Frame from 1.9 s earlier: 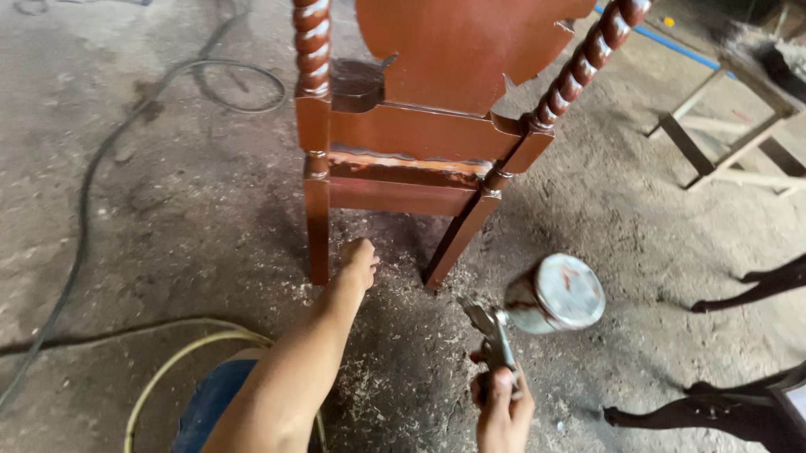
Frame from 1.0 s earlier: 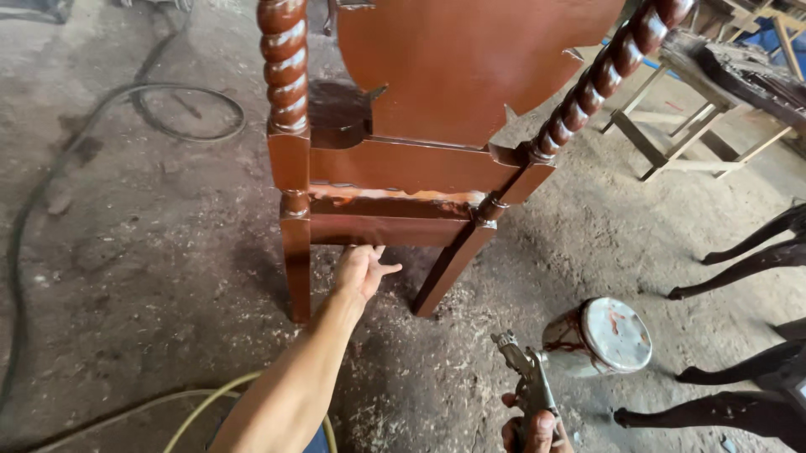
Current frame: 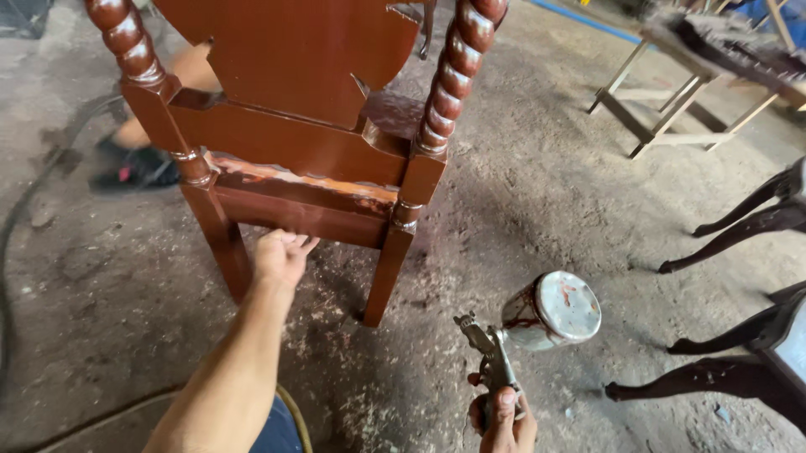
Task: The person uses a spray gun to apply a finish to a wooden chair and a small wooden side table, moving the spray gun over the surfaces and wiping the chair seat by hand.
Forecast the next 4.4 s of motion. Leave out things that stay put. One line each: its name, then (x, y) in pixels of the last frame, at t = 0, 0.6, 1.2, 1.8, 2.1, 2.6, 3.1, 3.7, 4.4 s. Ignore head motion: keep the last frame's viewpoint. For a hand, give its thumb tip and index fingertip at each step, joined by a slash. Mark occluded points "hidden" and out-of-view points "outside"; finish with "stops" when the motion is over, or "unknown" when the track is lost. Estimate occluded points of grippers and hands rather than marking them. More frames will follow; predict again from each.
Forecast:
red-brown wooden chair with twisted posts: (296, 148) (281, 145) (311, 180) (314, 192) stops
metal spray gun with paint cup: (514, 335) (518, 373) (529, 370) (569, 364) (699, 339) (609, 334) (492, 414) (520, 388) (523, 415)
long yellowish air hose: (290, 405) (290, 405) (290, 405) (290, 405) outside outside outside outside outside
left hand: (293, 234)/(285, 232) (282, 240)/(331, 235) (246, 256)/(303, 261) outside outside outside outside outside outside
right hand: (507, 385)/(488, 371) (515, 427)/(485, 414) (531, 429)/(498, 416) (579, 418)/(528, 404) (711, 386)/(630, 352) (614, 427)/(548, 395) outside outside/(522, 425) outside

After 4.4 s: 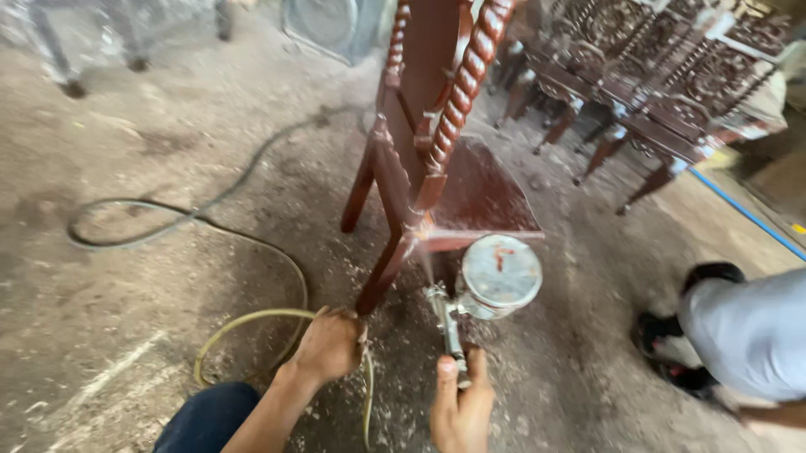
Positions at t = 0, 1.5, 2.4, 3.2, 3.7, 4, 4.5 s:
metal spray gun with paint cup: (466, 305) (485, 286) (534, 244) (542, 244) (590, 214) (591, 206) (681, 137)
long yellowish air hose: (283, 313) (303, 315) (300, 313) (305, 314) (306, 313) (310, 304) (392, 307)
left hand: (360, 345)/(356, 343) (383, 355)/(376, 348) (376, 343)/(371, 337) (384, 350)/(379, 340) (388, 342)/(383, 335) (394, 337)/(390, 326) (387, 301)/(380, 287)
right hand: (447, 357)/(453, 348) (465, 356)/(468, 351) (504, 309)/(507, 329) (520, 313)/(519, 320) (562, 287)/(556, 297) (570, 277)/(557, 291) (645, 228)/(615, 247)

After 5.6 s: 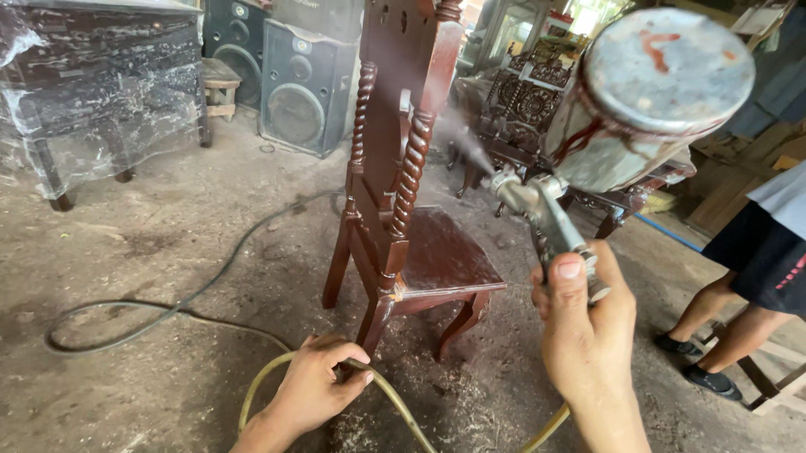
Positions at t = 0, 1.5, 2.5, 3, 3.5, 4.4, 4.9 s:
metal spray gun with paint cup: (577, 176) outside (460, 398) (447, 423) outside (446, 439) (435, 435)
long yellowish air hose: (384, 384) (392, 348) (269, 407) (265, 419) (262, 438) (242, 437) outside
left hand: (370, 376)/(362, 364) (369, 335)/(362, 320) outside/(342, 452) outside outside outside outside
right hand: (567, 258)/(551, 272) outside/(638, 47) outside/(454, 433) outside/(448, 444) outside outside/(443, 449) outside/(448, 452)

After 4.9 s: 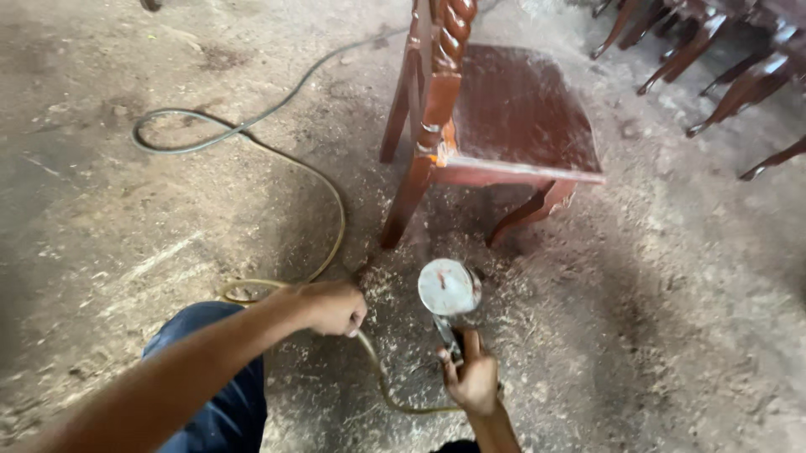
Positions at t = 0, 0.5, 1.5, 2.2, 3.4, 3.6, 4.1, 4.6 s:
metal spray gun with paint cup: (447, 308) (498, 261) (491, 281) (510, 277) (579, 305) (557, 308) (513, 302) (597, 310)
long yellowish air hose: (264, 283) (284, 247) (309, 250) (332, 248) (350, 248) (347, 252) (350, 258) (347, 244)
left hand: (348, 336)/(347, 337) (355, 303)/(357, 311) (359, 310)/(361, 320) (388, 304)/(385, 307) (409, 299)/(405, 306) (408, 303)/(404, 308) (416, 313)/(413, 318) (410, 294)/(410, 305)
right hand: (446, 344)/(457, 328) (487, 306)/(468, 313) (500, 287)/(469, 301) (484, 298)/(510, 299) (541, 330)/(562, 327) (528, 332)/(548, 334) (498, 338)/(517, 335) (562, 337)/(569, 335)

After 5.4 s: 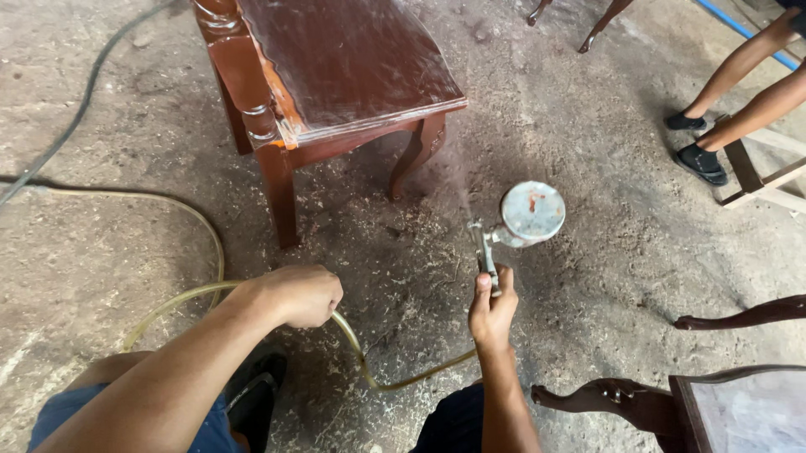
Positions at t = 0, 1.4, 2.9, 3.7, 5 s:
metal spray gun with paint cup: (504, 234) (521, 193) (420, 258) (403, 278) (415, 286)
long yellowish air hose: (214, 287) (198, 282) (176, 284) (169, 287) (170, 288)
left hand: (316, 307)/(315, 321) (310, 307)/(314, 314) (296, 312)/(297, 314) (291, 317)/(290, 318) (295, 319)/(290, 318)
right hand: (482, 277)/(483, 271) (501, 235)/(492, 248) (408, 326)/(400, 307) (392, 348)/(395, 311) (407, 361)/(403, 325)

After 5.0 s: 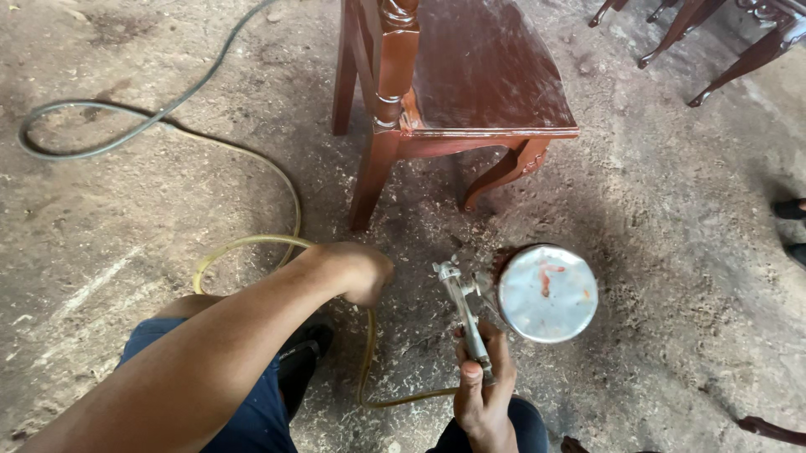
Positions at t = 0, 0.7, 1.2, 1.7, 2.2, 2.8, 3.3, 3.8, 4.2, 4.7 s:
metal spray gun with paint cup: (494, 296) (510, 234) (535, 259) (498, 269) (594, 256) (552, 271) (483, 284) (432, 278) (463, 278) (508, 265)
long yellowish air hose: (271, 238) (274, 245) (283, 241) (293, 236) (288, 241) (288, 241) (336, 251) (325, 256) (321, 249) (299, 258)
left hand: (366, 296)/(360, 294) (363, 300)/(362, 303) (380, 304)/(375, 303) (383, 318)/(391, 293) (386, 306)/(389, 294) (383, 311)/(382, 299) (457, 318)/(448, 307) (422, 326)/(420, 330) (426, 362)/(418, 318) (385, 337)/(381, 331)
right hand: (475, 364)/(468, 330) (518, 269)/(478, 279) (513, 305)/(502, 301) (496, 333)/(476, 315) (560, 289)/(545, 290) (528, 320)/(513, 315) (457, 335)/(456, 324) (415, 349)/(411, 344) (439, 328)/(435, 315) (482, 308)/(473, 306)

